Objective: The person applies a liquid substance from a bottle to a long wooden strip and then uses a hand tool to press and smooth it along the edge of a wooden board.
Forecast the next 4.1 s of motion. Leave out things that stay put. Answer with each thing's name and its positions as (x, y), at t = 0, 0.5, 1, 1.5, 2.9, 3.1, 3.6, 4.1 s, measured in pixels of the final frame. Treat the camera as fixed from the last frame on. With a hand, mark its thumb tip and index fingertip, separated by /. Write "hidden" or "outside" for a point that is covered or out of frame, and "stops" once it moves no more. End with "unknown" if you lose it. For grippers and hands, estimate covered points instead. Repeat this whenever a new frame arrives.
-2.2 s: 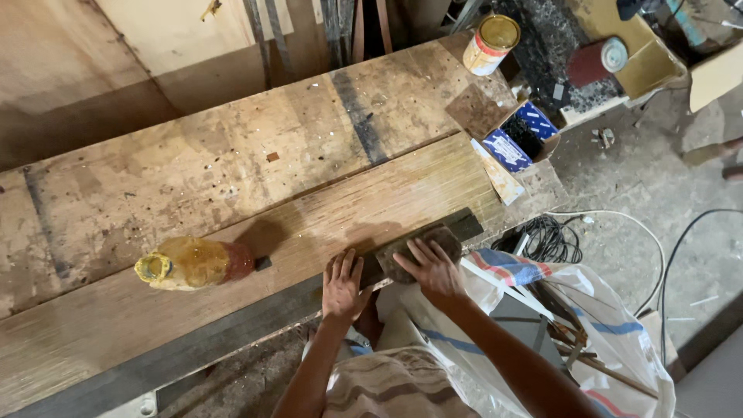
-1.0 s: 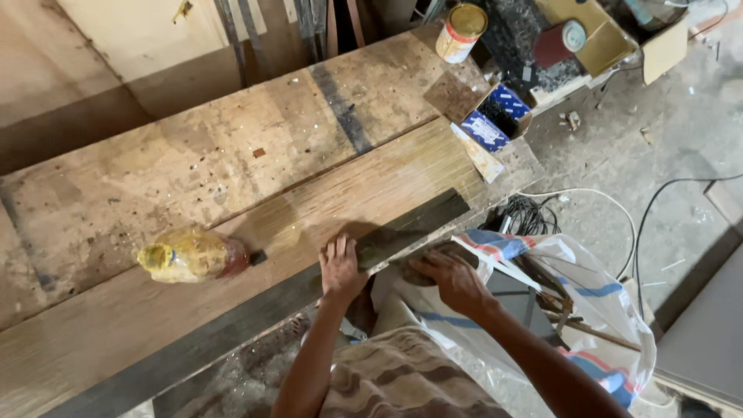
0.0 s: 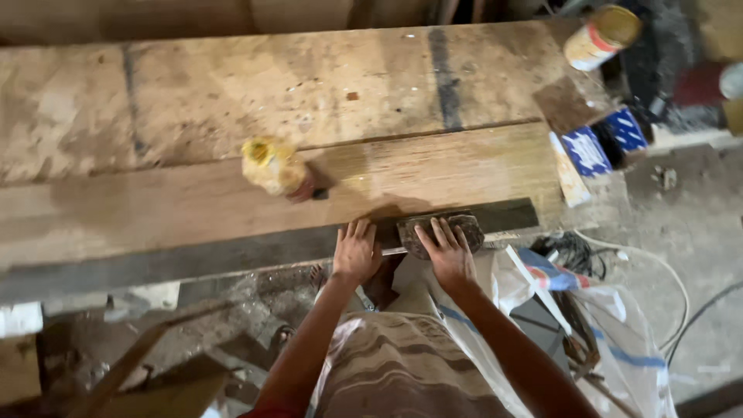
dark glue-stained flat scraper: (440, 235) (429, 233) (429, 234) (433, 231) (405, 254) (391, 244) (388, 239) (392, 253)
left hand: (379, 248)/(375, 232) (371, 259)/(368, 232) (367, 258)/(367, 233) (371, 258)/(369, 233) (352, 266)/(340, 232) (340, 272)/(328, 236) (337, 261)/(331, 235) (336, 260)/(329, 235)
right hand: (438, 249)/(417, 229) (429, 250)/(405, 228) (430, 254)/(406, 229) (433, 250)/(410, 226) (411, 273)/(381, 248) (392, 267)/(365, 238) (388, 259)/(361, 233) (391, 274)/(366, 248)

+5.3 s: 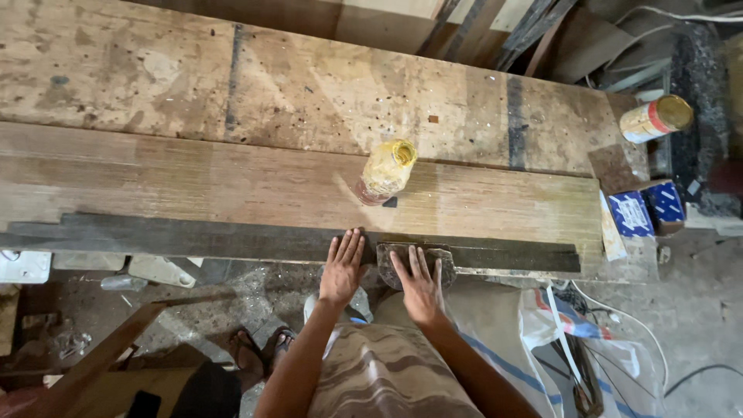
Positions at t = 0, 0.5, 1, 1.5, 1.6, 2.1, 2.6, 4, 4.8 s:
dark glue-stained flat scraper: (416, 265) (433, 259) (445, 255) (430, 260) (427, 263) (431, 263) (421, 256) (384, 276) (379, 292)
left hand: (368, 269)/(363, 238) (368, 269)/(362, 236) (354, 190)/(342, 153) (349, 184)/(339, 153) (349, 182)/(340, 152) (339, 188)/(335, 160) (361, 272)/(362, 240) (340, 272)/(332, 238) (327, 273)/(328, 236)
right hand: (411, 286)/(392, 254) (429, 278)/(407, 249) (445, 271)/(419, 244) (430, 285)/(406, 251) (428, 286)/(405, 252) (429, 283)/(406, 250) (417, 276)/(397, 247) (384, 290)/(361, 259) (384, 314)/(356, 283)

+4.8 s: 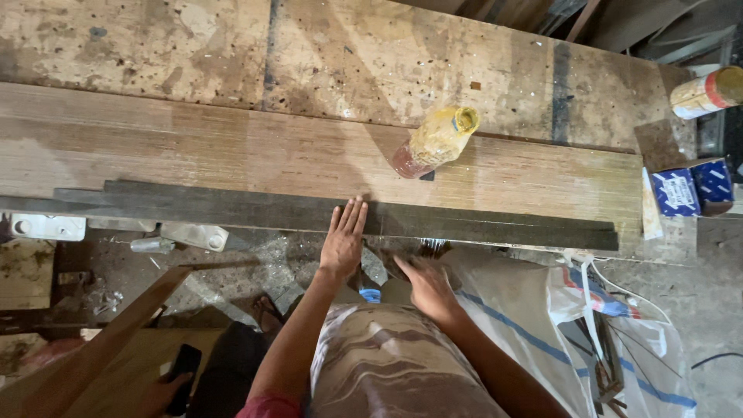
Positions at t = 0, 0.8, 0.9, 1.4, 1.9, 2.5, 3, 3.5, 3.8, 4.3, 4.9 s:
dark glue-stained flat scraper: (416, 262) (387, 237) (387, 245) (348, 226) (348, 237) (338, 252) (310, 226) (315, 220) (315, 243) (287, 235) (288, 222)
left hand: (361, 242)/(364, 205) (325, 243)/(329, 201) (324, 241)/(329, 200) (289, 249)/(290, 206) (285, 248)/(289, 206) (284, 249)/(288, 206) (258, 239)/(259, 200) (253, 241)/(261, 199) (250, 236)/(260, 199) (215, 236)/(227, 200) (211, 240)/(226, 203)
right hand: (420, 284)/(393, 252) (383, 259)/(362, 229) (383, 266)/(361, 236) (343, 248)/(323, 217) (347, 252)/(327, 230) (339, 268)/(318, 245) (301, 239)/(290, 216) (308, 233)/(298, 210) (306, 249)/(294, 225) (290, 253)/(266, 222) (288, 245)/(266, 207)

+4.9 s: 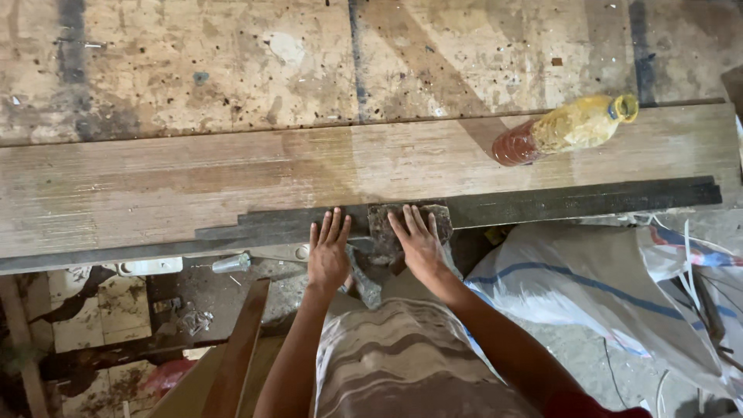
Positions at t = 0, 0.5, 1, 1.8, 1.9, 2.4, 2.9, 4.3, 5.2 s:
dark glue-stained flat scraper: (410, 228) (394, 248) (378, 233) (341, 240) (342, 234) (347, 262) (297, 242) (197, 230) (236, 254)
left hand: (341, 255)/(349, 219) (327, 247)/(329, 211) (322, 248)/(318, 211) (284, 253)/(269, 218) (285, 252)/(269, 219) (266, 244)/(270, 218) (245, 256)/(244, 221) (204, 265)/(213, 256) (232, 292)/(237, 303)
right hand: (411, 249)/(390, 216) (402, 265)/(377, 236) (383, 248)/(357, 219) (344, 261)/(319, 232) (345, 252)/(320, 224) (350, 277)/(328, 251) (301, 265)/(276, 229) (352, 250)/(352, 248) (390, 310)/(388, 295)

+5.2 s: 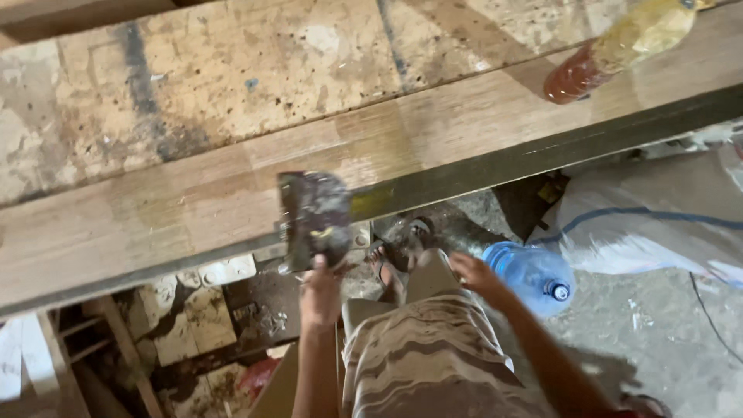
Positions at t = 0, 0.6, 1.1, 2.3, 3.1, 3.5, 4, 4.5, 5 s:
dark glue-stained flat scraper: (315, 221) (392, 209) (381, 201) (355, 219) (351, 235) (332, 215) (339, 219) (317, 226) (293, 232)
left hand: (318, 257)/(324, 265) (326, 255)/(319, 213) (316, 250)/(312, 209) (309, 247)/(306, 208) (305, 243)/(304, 209) (287, 249)/(279, 212) (282, 253)/(277, 215) (271, 258)/(263, 220) (269, 256)/(261, 223)
right hand: (463, 263)/(456, 250) (401, 216)/(377, 201) (388, 213)/(358, 196) (368, 225)/(331, 209) (368, 250)/(333, 236) (346, 228)/(310, 211) (353, 234)/(317, 216) (334, 240)/(298, 225) (311, 245)/(276, 230)

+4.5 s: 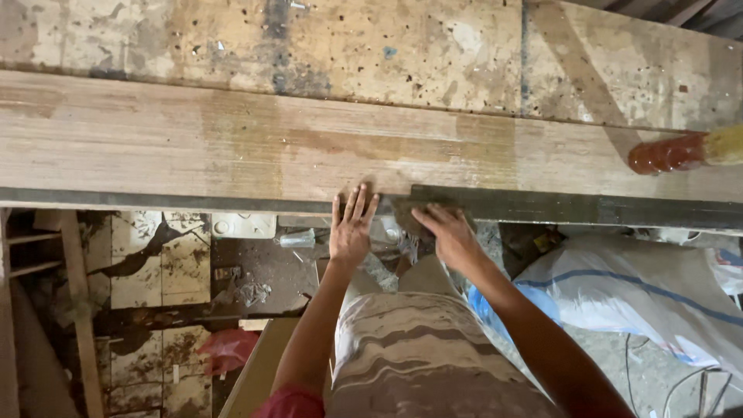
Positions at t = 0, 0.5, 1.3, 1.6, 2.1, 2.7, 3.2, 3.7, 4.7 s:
dark glue-stained flat scraper: (432, 218) (413, 218) (406, 216) (412, 228) (446, 244) (465, 217) (485, 251) (528, 234) (356, 230)
left hand: (361, 235)/(375, 196) (358, 232)/(367, 198) (350, 235)/(354, 197) (349, 237)/(355, 196) (349, 236)/(355, 196) (355, 238)/(355, 196) (357, 236)/(355, 193) (342, 253)/(332, 213) (281, 245)/(291, 208)
right hand: (442, 236)/(413, 211) (425, 235)/(397, 211) (413, 234)/(387, 207) (420, 244)/(392, 218) (454, 265)/(428, 243) (470, 234)/(445, 212) (508, 266)/(502, 266) (560, 238)/(554, 215) (364, 243)/(337, 217)

